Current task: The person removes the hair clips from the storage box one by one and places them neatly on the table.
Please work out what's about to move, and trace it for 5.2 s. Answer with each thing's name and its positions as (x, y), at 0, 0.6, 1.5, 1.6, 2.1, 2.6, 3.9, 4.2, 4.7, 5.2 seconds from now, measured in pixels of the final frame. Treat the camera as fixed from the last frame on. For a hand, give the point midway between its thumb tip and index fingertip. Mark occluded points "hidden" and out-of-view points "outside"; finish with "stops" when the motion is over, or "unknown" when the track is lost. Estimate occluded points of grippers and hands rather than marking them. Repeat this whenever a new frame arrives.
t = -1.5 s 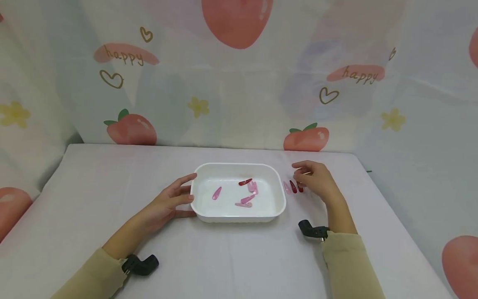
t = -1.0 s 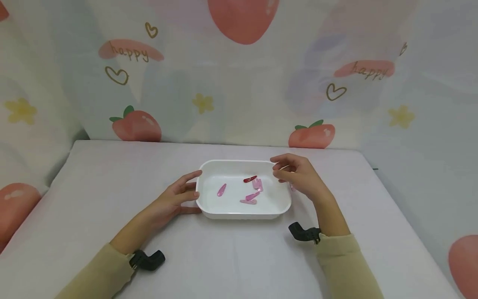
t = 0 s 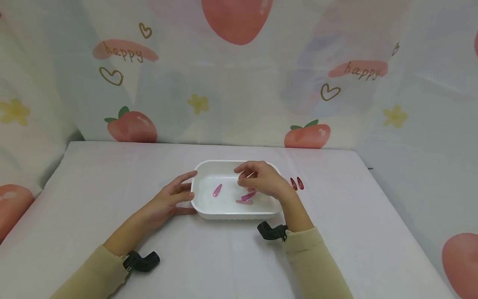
bright pink hair clip: (248, 196) hidden hidden (244, 179) (239, 173) (241, 169) (253, 161) (269, 154) (299, 156) (303, 161)
right hand: (245, 177) (241, 191) (247, 184) (246, 181) (245, 171) (249, 166) (262, 159) (278, 153) (306, 152) (311, 158)

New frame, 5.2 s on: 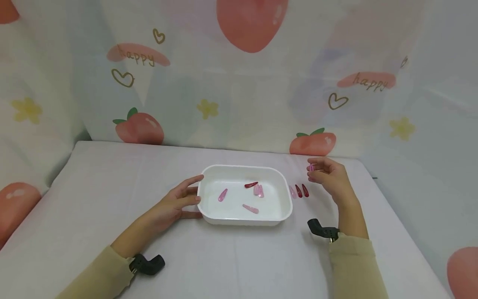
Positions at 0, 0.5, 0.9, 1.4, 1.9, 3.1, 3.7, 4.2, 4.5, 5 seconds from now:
bright pink hair clip: (311, 168) (317, 175) (313, 182) (311, 184) stops
right hand: (317, 165) (323, 171) (319, 180) (318, 182) (316, 173) (264, 178) (253, 192) (250, 205) stops

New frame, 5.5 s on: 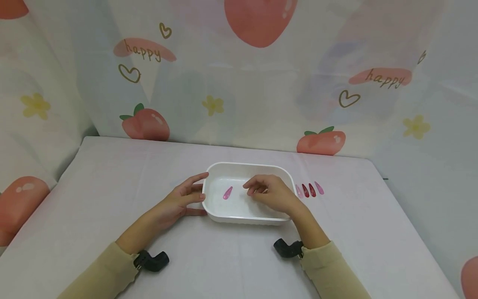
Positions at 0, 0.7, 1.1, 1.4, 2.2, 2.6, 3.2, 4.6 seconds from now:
light pink hair clip: (252, 192) (254, 182) (259, 181) (263, 179) (269, 170) (278, 168) (290, 167) (307, 166)
right hand: (257, 192) (259, 181) (265, 182) (271, 179) (275, 167) (282, 165) (295, 162) (312, 162)

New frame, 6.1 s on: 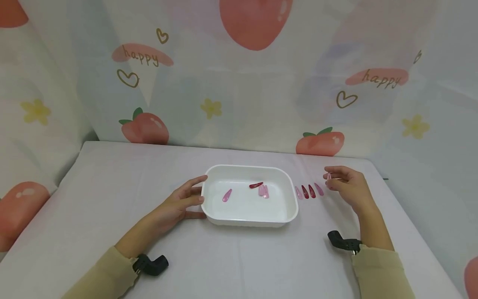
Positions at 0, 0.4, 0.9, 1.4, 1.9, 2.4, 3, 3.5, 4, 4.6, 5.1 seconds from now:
light pink hair clip: (329, 177) (332, 179) (332, 182) (328, 186) (327, 190) stops
light pink hair clip: (266, 192) (266, 192) (266, 192) (266, 192) (266, 192) (266, 192) (266, 192) hidden hidden hidden (253, 185)
right hand: (333, 173) (336, 174) (337, 178) (335, 184) (332, 179) (299, 163) (272, 170) (267, 189) (263, 192) (257, 193) (257, 183)

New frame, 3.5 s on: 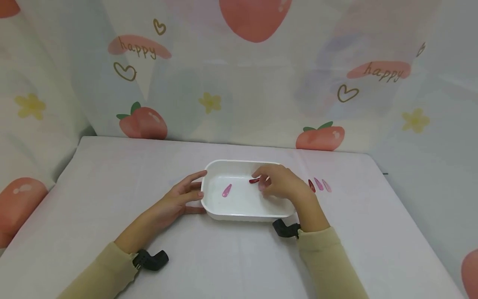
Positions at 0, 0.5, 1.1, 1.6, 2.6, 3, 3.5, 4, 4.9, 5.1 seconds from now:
light pink hair clip: hidden hidden hidden (252, 181) (266, 164) (268, 166) (284, 168) (301, 167) (319, 166) (321, 167)
right hand: (267, 184) (262, 187) (256, 188) (257, 178) (270, 163) (273, 165) (290, 167) (308, 166) (325, 161) (328, 162)

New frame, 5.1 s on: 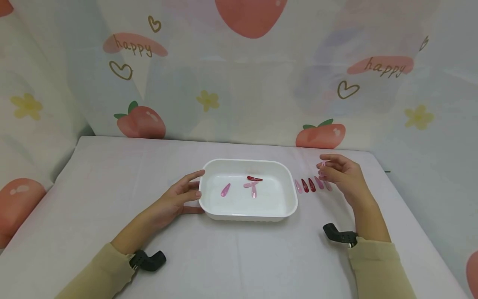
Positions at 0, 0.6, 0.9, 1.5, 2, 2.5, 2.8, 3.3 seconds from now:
light pink hair clip: (321, 165) (323, 168) (322, 169) (327, 172) (321, 174) (334, 176) (332, 180) (333, 184)
right hand: (328, 160) (329, 164) (329, 165) (333, 168) (327, 171) (341, 173) (339, 176) (336, 167)

